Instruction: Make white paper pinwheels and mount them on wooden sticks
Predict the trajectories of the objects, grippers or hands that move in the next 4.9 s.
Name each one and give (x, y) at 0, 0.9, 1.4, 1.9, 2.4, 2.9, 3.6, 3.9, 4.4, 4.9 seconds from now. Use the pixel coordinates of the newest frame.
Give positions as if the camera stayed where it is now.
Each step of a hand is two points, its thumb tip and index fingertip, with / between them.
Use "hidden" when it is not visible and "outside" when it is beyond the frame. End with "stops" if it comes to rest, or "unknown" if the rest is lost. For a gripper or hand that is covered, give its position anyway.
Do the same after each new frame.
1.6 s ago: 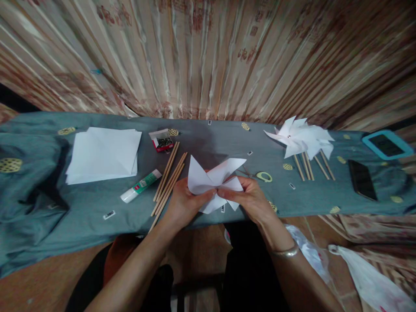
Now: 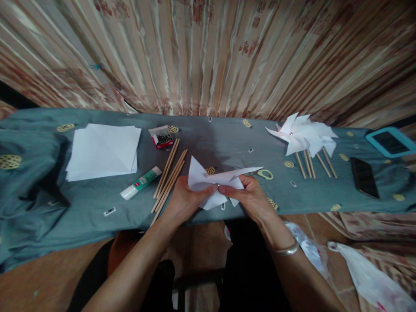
white paper pinwheel: (217, 185) (218, 184) (217, 185) (216, 187) (215, 190) (223, 198) (226, 200) (228, 198) (246, 230) (248, 216)
wooden stick: (168, 168) (168, 168) (168, 168) (168, 168) (168, 168) (166, 166) (168, 168) (176, 154) (209, 196) (229, 194)
right hand: (217, 190)/(219, 183) (218, 191)/(220, 185) (219, 189)/(220, 182) (218, 190)/(219, 184) (217, 193)/(218, 189) (228, 202)/(226, 198) (230, 204)/(233, 207) (231, 203)/(229, 199) (258, 227)/(251, 223) (270, 220)/(258, 205)

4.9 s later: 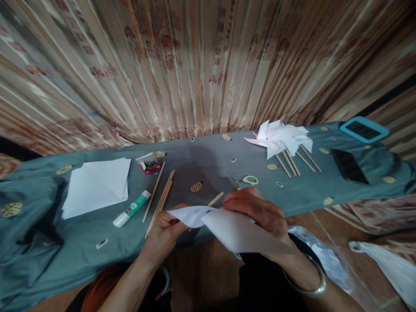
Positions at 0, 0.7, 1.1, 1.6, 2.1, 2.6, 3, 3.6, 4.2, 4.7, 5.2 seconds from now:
white paper pinwheel: (214, 222) (212, 221) (212, 219) (213, 219) (214, 218) (213, 219) (213, 217) (210, 207) (201, 217) (198, 220) (199, 221)
wooden stick: (209, 205) (213, 204) (214, 204) (215, 204) (215, 203) (215, 204) (216, 203) (195, 225) (179, 280) (189, 279) (191, 275)
left hand: (198, 219)/(192, 229) (199, 223)/(192, 230) (199, 225)/(192, 231) (198, 223)/(191, 233) (195, 226)/(191, 233) (195, 226)/(191, 233) (196, 224)/(192, 232) (197, 228)/(198, 223) (193, 251)/(193, 242) (197, 254)/(196, 244) (199, 251)/(197, 243)
right hand: (233, 222)/(223, 210) (228, 220)/(220, 207) (229, 220)/(221, 208) (230, 223)/(222, 208) (229, 220)/(222, 208) (228, 220)/(223, 208) (229, 215)/(222, 210) (212, 207)/(209, 202) (201, 220)/(201, 210) (198, 224)/(200, 218) (202, 223)/(202, 219)

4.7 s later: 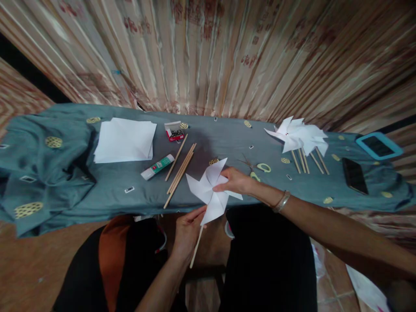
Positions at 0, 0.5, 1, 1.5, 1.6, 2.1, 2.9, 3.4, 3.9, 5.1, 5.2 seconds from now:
white paper pinwheel: (213, 189) (213, 190) (212, 189) (212, 189) (211, 189) (211, 189) (225, 214) (231, 213) (230, 214) (227, 206) (226, 204)
wooden stick: (202, 230) (203, 228) (204, 227) (206, 228) (205, 228) (205, 229) (200, 210) (226, 199) (225, 201) hidden hidden
left hand: (212, 212)/(209, 207) (212, 212)/(209, 207) (213, 212)/(209, 208) (214, 211)/(209, 207) (213, 211)/(210, 207) (211, 210)/(212, 209) (204, 212)/(207, 209) (209, 217)/(213, 223) (209, 222)/(209, 215) (205, 222)/(212, 220) (205, 221)/(213, 215)
right hand: (213, 191)/(214, 188) (216, 191)/(216, 189) (215, 191)/(218, 189) (215, 190)/(216, 189) (214, 190)/(217, 189) (213, 190)/(216, 189) (236, 208)/(230, 206) (246, 209)/(236, 200) (247, 212)/(237, 201) (239, 204)/(234, 203) (236, 201)/(232, 203)

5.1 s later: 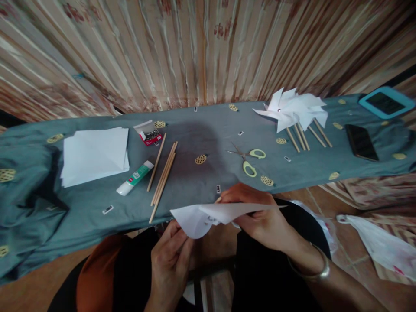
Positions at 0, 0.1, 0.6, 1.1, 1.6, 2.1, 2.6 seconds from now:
white paper pinwheel: (211, 215) (211, 213) (213, 209) (211, 211) (207, 214) (204, 205) (212, 201)
wooden stick: hidden hidden (194, 232) (191, 240) (182, 253) (165, 280) (182, 272)
left hand: (193, 234)/(201, 230) (193, 233)/(202, 224) (193, 238)/(202, 232) (191, 245)/(200, 235) (188, 252)/(194, 242) (187, 246)/(195, 233) (196, 236)/(206, 226)
right hand: (226, 210)/(220, 210) (222, 207)/(219, 208) (216, 211)/(217, 211) (213, 216)/(220, 212) (209, 217)/(213, 211) (205, 208)/(209, 205) (214, 202)/(218, 202)

